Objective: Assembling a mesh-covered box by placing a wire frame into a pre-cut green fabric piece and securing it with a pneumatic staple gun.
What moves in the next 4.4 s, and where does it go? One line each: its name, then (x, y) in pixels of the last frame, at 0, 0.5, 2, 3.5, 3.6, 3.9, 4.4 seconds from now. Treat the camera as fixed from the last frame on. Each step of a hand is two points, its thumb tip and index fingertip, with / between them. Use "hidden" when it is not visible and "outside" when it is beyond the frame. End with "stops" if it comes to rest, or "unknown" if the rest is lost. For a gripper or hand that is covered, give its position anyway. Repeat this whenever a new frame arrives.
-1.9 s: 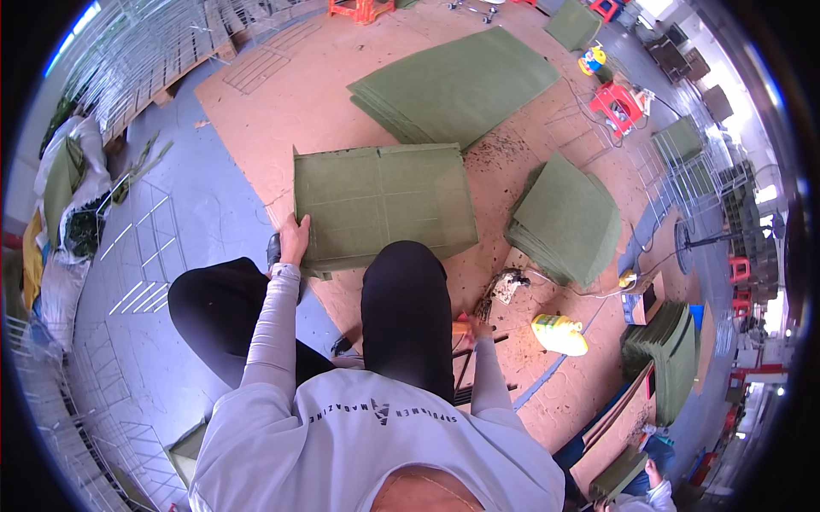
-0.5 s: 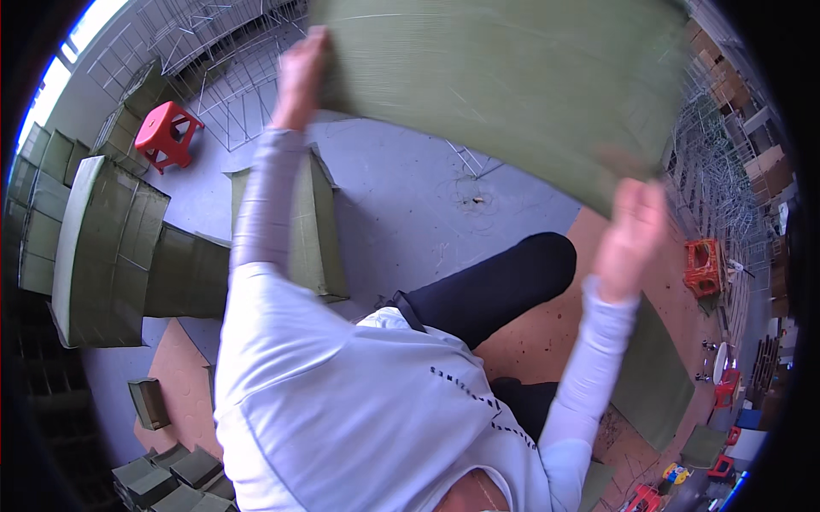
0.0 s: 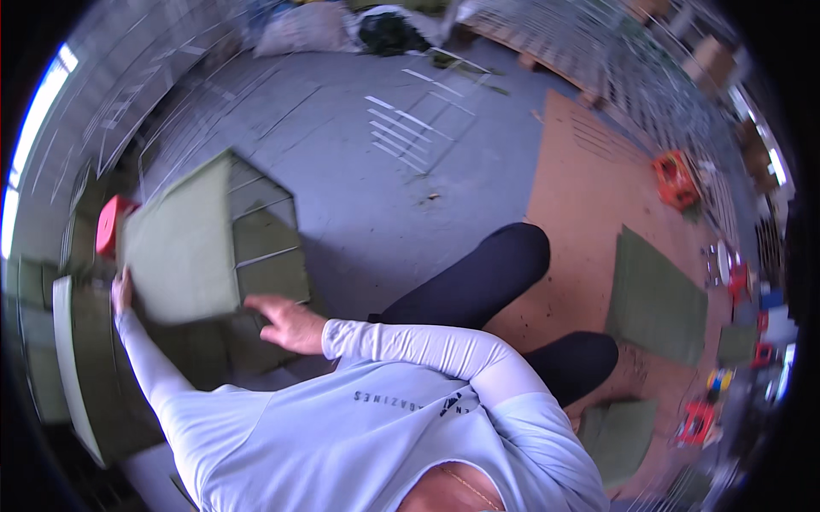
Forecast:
green fabric-covered wire box: (211, 243) (259, 184) stops
box-shaped metal wire frame: hidden (229, 86) (606, 171) (609, 294) stops
left hand: (127, 274)/(119, 265) (205, 81)/(200, 84) (601, 150)/(586, 149) (561, 192)/(558, 193) (553, 185)/(549, 189) (491, 209)/(479, 215) (626, 227)/(617, 230)
right hand: (265, 334)/(251, 298) (345, 312)/(339, 290) (669, 339)/(672, 337) (627, 395)/(631, 397) (622, 407)/(626, 409) (521, 448)/(518, 445) (557, 426)/(553, 423)

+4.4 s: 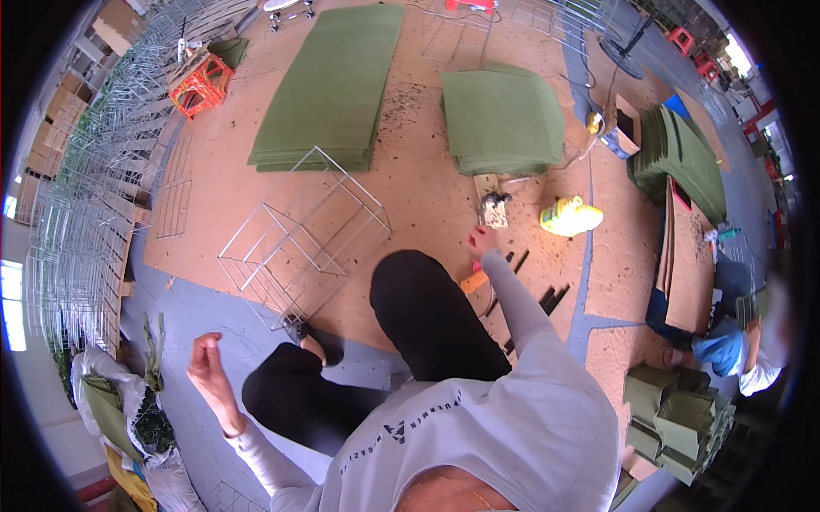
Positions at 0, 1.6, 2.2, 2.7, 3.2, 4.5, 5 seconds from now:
long green mesh fabric sheet: (328, 84) (322, 94) (190, 84) (180, 142) (196, 150) (290, 157) (205, 241)
left hand: (215, 335)/(224, 336) (278, 304)/(275, 299) (166, 228)/(115, 225) unknown
right hand: (476, 227)/(473, 232) (318, 73)/(318, 79) unknown

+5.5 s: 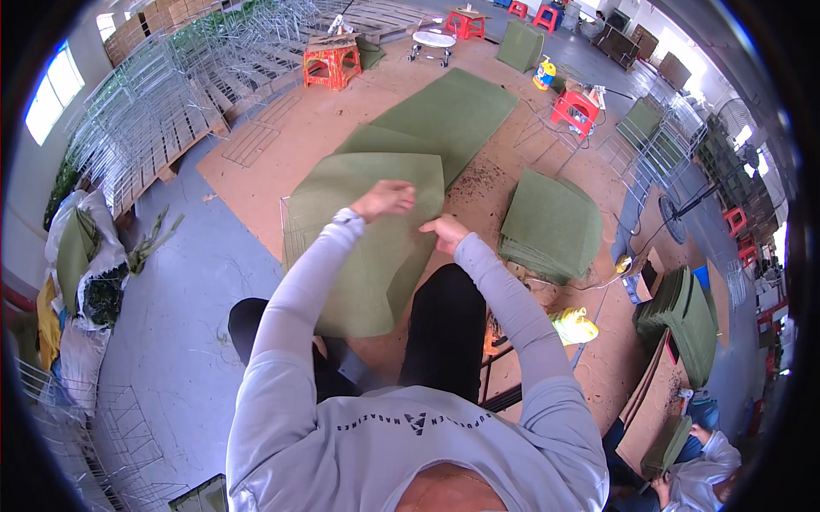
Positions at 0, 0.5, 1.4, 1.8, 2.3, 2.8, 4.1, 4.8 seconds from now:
long green mesh fabric sheet: (369, 224) (378, 230) (347, 103) (352, 191) (340, 168) (349, 204) (346, 202) (351, 184)
left hand: (410, 191)/(409, 187) (306, 291)/(309, 302) (254, 174)/(258, 176) (278, 256)/(283, 258) (257, 181)/(262, 186) (280, 256)/(282, 255) (281, 257)/(283, 259) (278, 228)/(279, 230)
right hand: (420, 227)/(413, 217) (449, 232)/(440, 235) (429, 145)/(430, 139) (434, 226)/(429, 226) (436, 150)/(439, 150) (442, 229)/(441, 232) (451, 236)/(453, 238) (446, 222)/(448, 223)

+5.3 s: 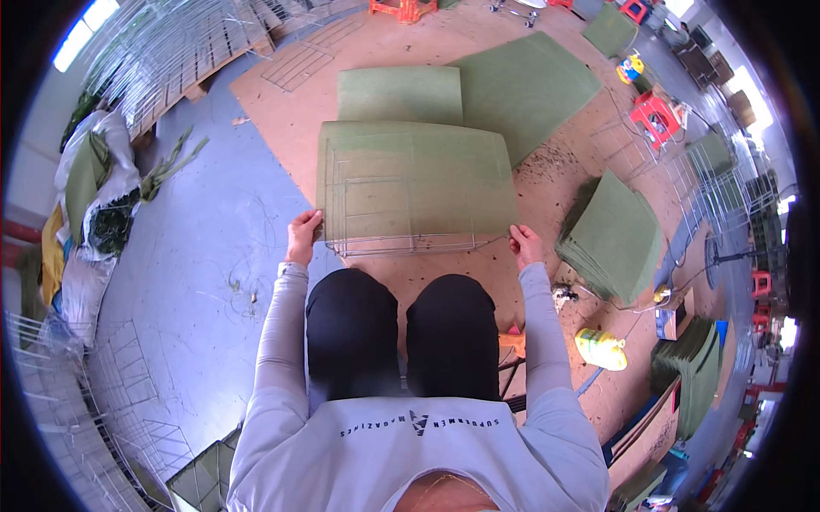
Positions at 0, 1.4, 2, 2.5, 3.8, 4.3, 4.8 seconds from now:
orange hot glue gun: (512, 340) (512, 340) (512, 340) (508, 342) (601, 280) (475, 274) (463, 269)
left hand: (319, 212)/(322, 215) (376, 239)/(373, 201) unknown
right hand: (512, 227)/(514, 227) (505, 229)/(506, 228) (502, 236)/(503, 236) (515, 345)/(510, 352) (582, 276)/(590, 260) (465, 296)/(464, 284) (458, 291)/(454, 286)

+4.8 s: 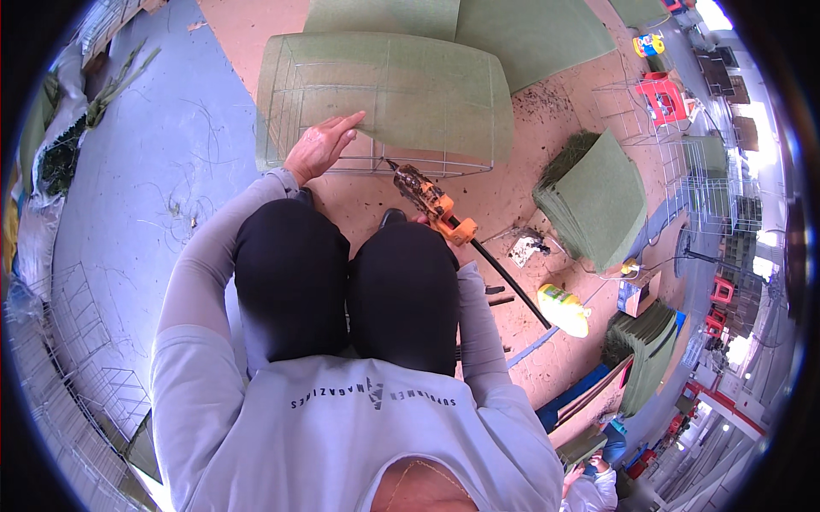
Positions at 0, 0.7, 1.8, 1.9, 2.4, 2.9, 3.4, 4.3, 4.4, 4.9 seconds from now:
orange hot glue gun: (434, 206) (433, 205) (448, 209) (450, 209) (440, 207) (430, 203) (432, 205) (455, 211) stops
right hand: (425, 229)/(421, 222) (426, 228)/(423, 224) (433, 227)/(432, 227) (433, 227)/(432, 227) (429, 227)/(426, 223) (422, 227)/(420, 221) (422, 228)/(420, 222) (437, 229)/(436, 229) stops

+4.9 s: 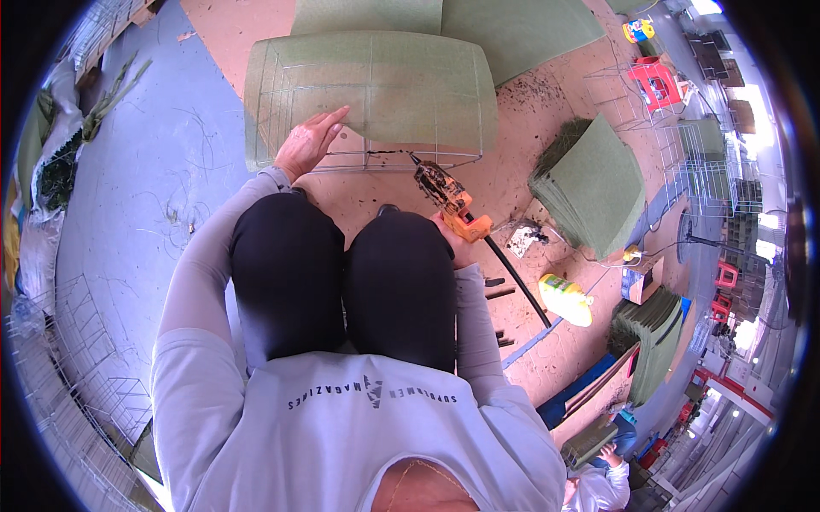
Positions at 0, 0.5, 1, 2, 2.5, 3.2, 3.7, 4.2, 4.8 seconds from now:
orange hot glue gun: (452, 202) (459, 202) (469, 207) (467, 207) (460, 205) (475, 208) (481, 210) (490, 211) (502, 213)
right hand: (435, 222)/(435, 221) (439, 221)/(439, 220) (448, 221)/(449, 219) (447, 222)/(445, 224) (441, 222)/(441, 220) (454, 221)/(453, 221) (460, 221)/(460, 220) (468, 221)/(468, 221) (483, 220)/(482, 219)

